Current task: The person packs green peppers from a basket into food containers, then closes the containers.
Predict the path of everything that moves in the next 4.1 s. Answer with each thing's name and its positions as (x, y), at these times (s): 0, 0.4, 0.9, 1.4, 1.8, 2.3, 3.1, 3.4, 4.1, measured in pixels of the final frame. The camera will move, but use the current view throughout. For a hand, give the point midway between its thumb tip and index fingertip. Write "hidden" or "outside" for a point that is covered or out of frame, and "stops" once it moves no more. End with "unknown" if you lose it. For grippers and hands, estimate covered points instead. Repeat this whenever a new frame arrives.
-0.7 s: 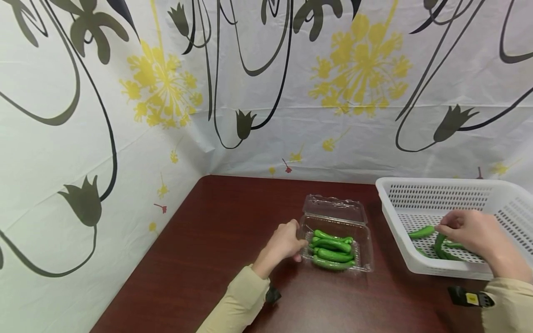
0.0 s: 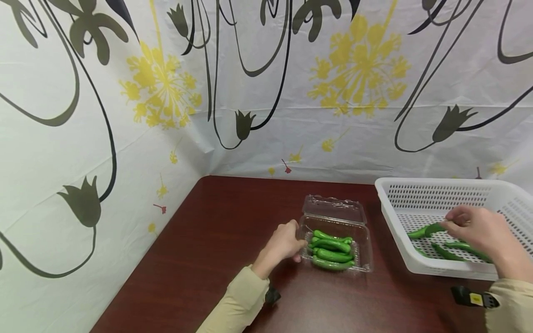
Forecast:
straight green pepper with thin stem: (436, 228) (439, 218) (436, 214) (424, 211) (413, 211) (410, 210) (406, 202) (401, 201) (384, 205)
right hand: (451, 225) (454, 220) (450, 217) (436, 213) (427, 212) (421, 212) (421, 205) (416, 206) (400, 210)

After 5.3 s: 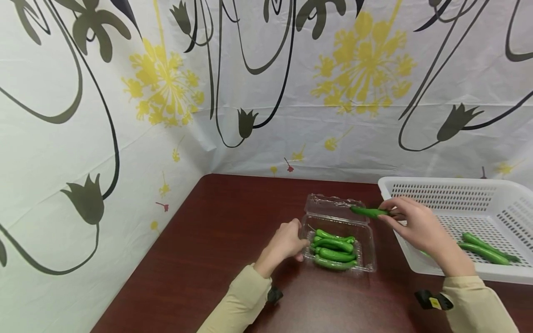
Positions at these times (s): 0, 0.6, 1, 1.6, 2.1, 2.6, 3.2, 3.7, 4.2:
straight green pepper with thin stem: (369, 213) (360, 219) (356, 221) (351, 223) (346, 232) (344, 235) stops
right hand: (386, 216) (376, 220) (372, 222) (370, 224) (362, 230) (358, 234) stops

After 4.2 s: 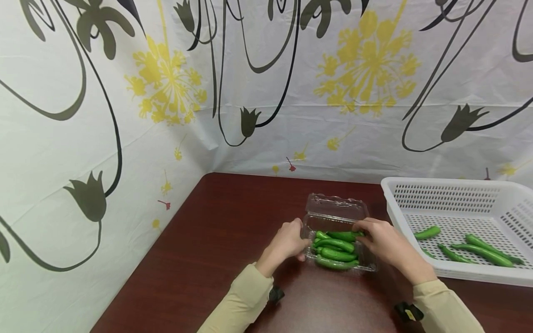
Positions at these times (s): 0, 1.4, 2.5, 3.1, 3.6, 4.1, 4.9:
right hand: (359, 235) (359, 238) (375, 224) (387, 218) (404, 214) (415, 212) (431, 212)

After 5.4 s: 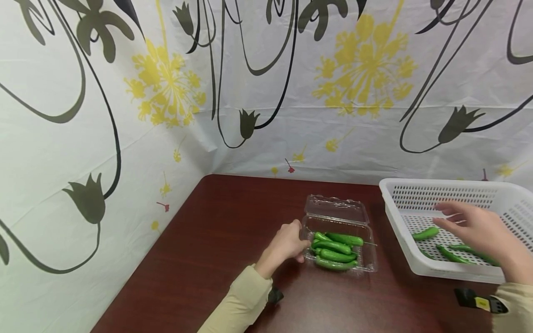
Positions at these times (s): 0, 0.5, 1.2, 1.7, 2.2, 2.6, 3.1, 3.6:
right hand: (436, 216) (443, 220) (450, 225) (453, 227) (452, 232) (452, 237) (458, 242) (462, 251)

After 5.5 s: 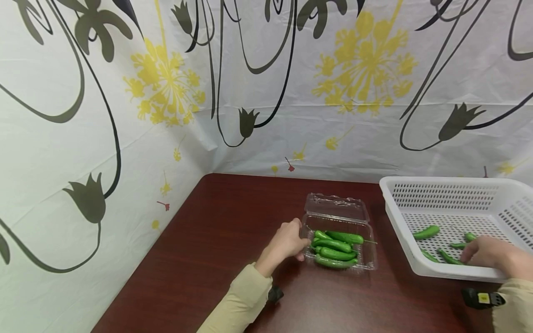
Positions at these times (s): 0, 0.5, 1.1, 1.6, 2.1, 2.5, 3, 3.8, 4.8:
curved slender green pepper: hidden hidden (457, 236) (456, 230) (454, 227) (450, 223) (446, 221) (428, 218) (411, 218)

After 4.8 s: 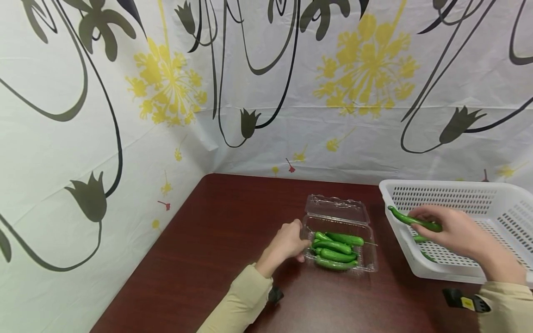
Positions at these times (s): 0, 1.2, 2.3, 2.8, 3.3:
curved slender green pepper: (411, 220) (396, 223) (377, 228) (370, 232) (362, 237)
right hand: (414, 225) (400, 227) (382, 231) (375, 234) (367, 239)

